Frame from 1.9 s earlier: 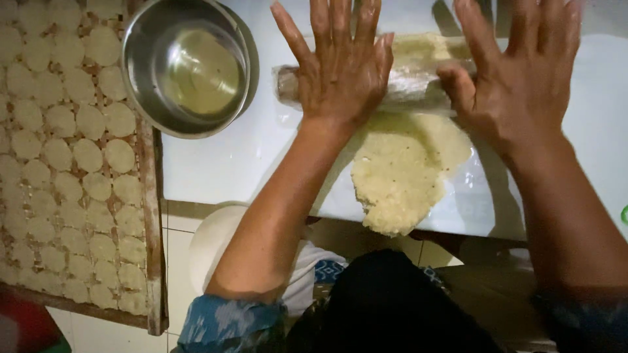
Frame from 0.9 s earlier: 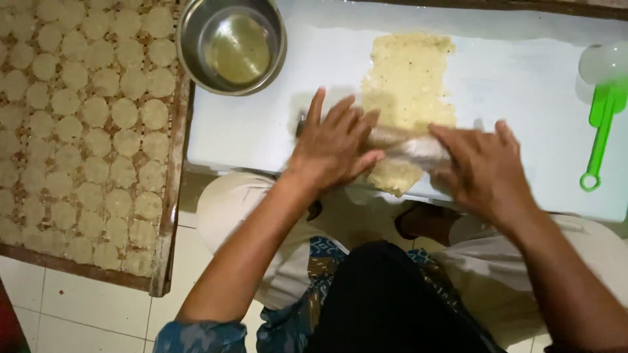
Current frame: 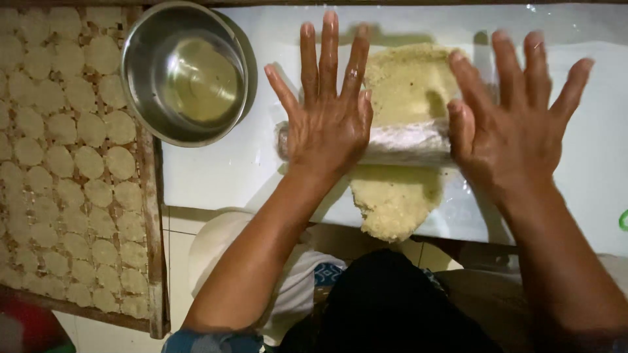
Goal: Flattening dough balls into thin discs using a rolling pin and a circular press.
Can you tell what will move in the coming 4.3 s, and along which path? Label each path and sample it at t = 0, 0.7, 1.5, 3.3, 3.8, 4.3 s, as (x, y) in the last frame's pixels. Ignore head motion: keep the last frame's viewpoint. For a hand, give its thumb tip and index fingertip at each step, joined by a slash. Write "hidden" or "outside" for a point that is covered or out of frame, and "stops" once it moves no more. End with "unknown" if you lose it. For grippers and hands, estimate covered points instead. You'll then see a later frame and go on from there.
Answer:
plastic-wrapped wooden rolling pin: (397, 143) (401, 139) (418, 153) (406, 69) (420, 33) (415, 72)
left hand: (366, 93)/(360, 32) (379, 86)/(358, 28) (394, 168)/(378, 128) unknown
right hand: (453, 99)/(464, 50) (445, 105)/(459, 48) (457, 183)/(468, 134) outside unknown

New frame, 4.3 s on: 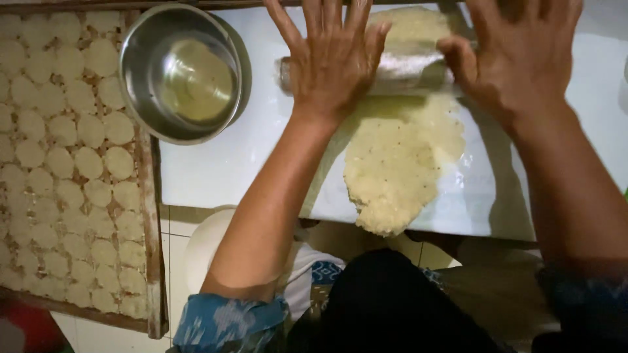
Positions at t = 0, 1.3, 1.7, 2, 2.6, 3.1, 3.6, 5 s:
plastic-wrapped wooden rolling pin: (397, 74) (402, 187) (404, 136) (404, 103) (403, 93) (400, 144) (395, 174) (396, 153)
left hand: (387, 19)/outside (374, 188)/(358, 147) (379, 102)/(361, 49) (383, 48)/outside (385, 36)/outside (371, 156)/(353, 106) (363, 161)/(339, 118) (374, 126)/(347, 91)
right hand: (439, 44)/outside (439, 210)/(454, 164) (459, 115)/(462, 56) (467, 43)/outside (451, 46)/outside (440, 167)/(442, 121) (425, 188)/(440, 130) (426, 156)/(444, 99)

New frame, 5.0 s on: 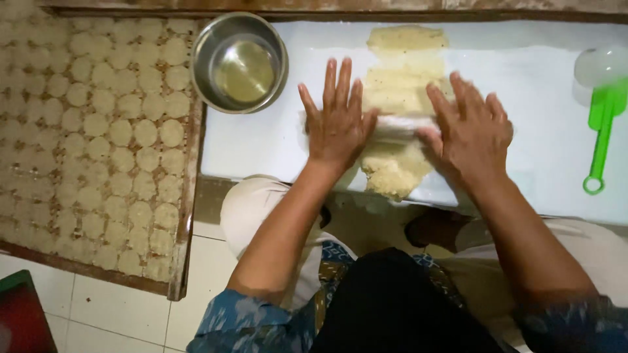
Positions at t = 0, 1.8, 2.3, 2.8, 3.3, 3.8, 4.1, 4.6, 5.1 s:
plastic-wrapped wooden rolling pin: (394, 127) (408, 64) (412, 41) (402, 61) (414, 98) (413, 100) (407, 109) (404, 116) (416, 132)
right hand: (418, 127)/(433, 87) (456, 6)/(457, 26) (461, 23)/(465, 30) (429, 32)/(451, 7) (463, 59)/(461, 28) (467, 56)/(481, 15) (462, 70)/(472, 30) (457, 88)/(470, 52) (463, 76)/(484, 40)

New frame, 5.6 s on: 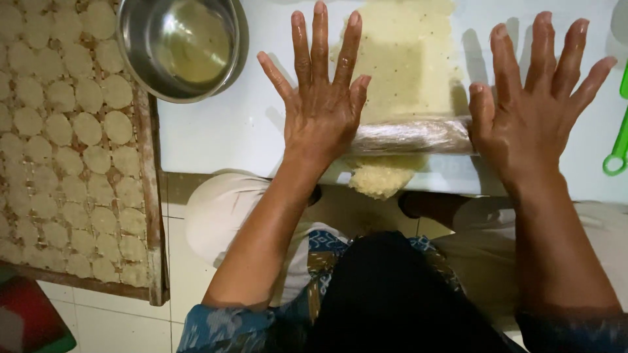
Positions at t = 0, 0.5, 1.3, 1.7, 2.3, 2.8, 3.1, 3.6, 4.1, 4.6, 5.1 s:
plastic-wrapped wooden rolling pin: (410, 136) (408, 196) (384, 56) (387, 52) (404, 160) (399, 76) (392, 58) (403, 21) (409, 24) (402, 87) (607, 17)
left hand: (368, 73)/(355, 22) (362, 149)/(340, 98) outside unknown
right hand: (477, 80)/(497, 23) (475, 175)/(484, 137) outside outside (441, 187)/(471, 124) (445, 64)/outside (459, 12)/outside outside unknown

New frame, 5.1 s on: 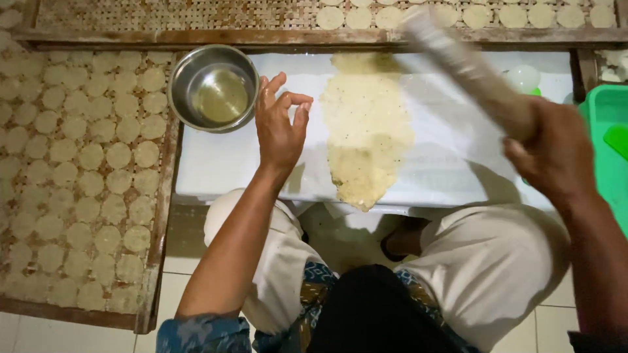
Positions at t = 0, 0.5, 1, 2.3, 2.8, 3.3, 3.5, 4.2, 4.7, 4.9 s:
plastic-wrapped wooden rolling pin: (481, 83) (497, 127) (466, 137) stops
translucent round plastic cutter: (521, 79) (521, 79) (517, 97) (316, 70) (322, 71) (321, 71) (314, 69) (357, 66) (341, 62) (348, 63)
left hand: (307, 107)/(310, 104) (332, 106)/(326, 112) (289, 57)/(307, 53) (287, 58)/(302, 50) (290, 59)/(305, 52) (293, 60)/(306, 53) (293, 58)/(308, 52) (294, 58)/(309, 50) stops
right hand: (509, 148)/(520, 108) (540, 151)/(557, 124) (544, 122)/(547, 87) (360, 90)/(340, 73) (361, 91)/(344, 65) (359, 92)/(351, 60) (360, 90)/(339, 67) (414, 91)/(392, 63) (391, 88)/(372, 63) (390, 87)/(375, 58)

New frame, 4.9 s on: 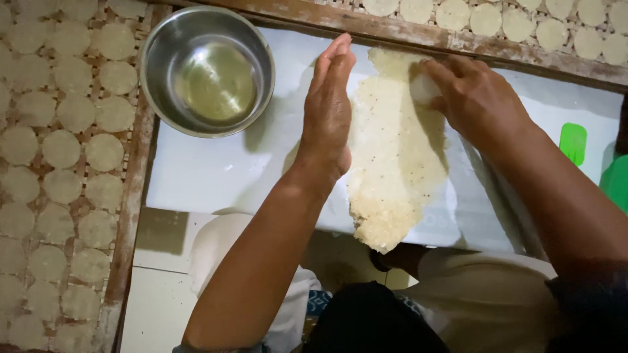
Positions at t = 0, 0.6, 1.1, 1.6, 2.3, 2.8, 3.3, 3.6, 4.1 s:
translucent round plastic cutter: (427, 88) (426, 87) (428, 91) (427, 88) (436, 85) (375, 113) (375, 110) (375, 111) (378, 108)
left hand: (342, 57)/(349, 37) (337, 58)/(346, 42) (339, 58)/(348, 40) (333, 60)/(345, 37) (330, 56)/(343, 34) (327, 55)/(341, 32) (330, 55)/(341, 34) (336, 55)/(342, 36) (335, 58)/(343, 39)
right hand: (429, 101)/(420, 61) (424, 104)/(425, 62) (439, 97)/(418, 75) (428, 100)/(421, 61) (434, 110)/(433, 59) (382, 133)/(368, 93) (382, 128)/(377, 85) (387, 126)/(371, 88) (374, 122)/(384, 69)

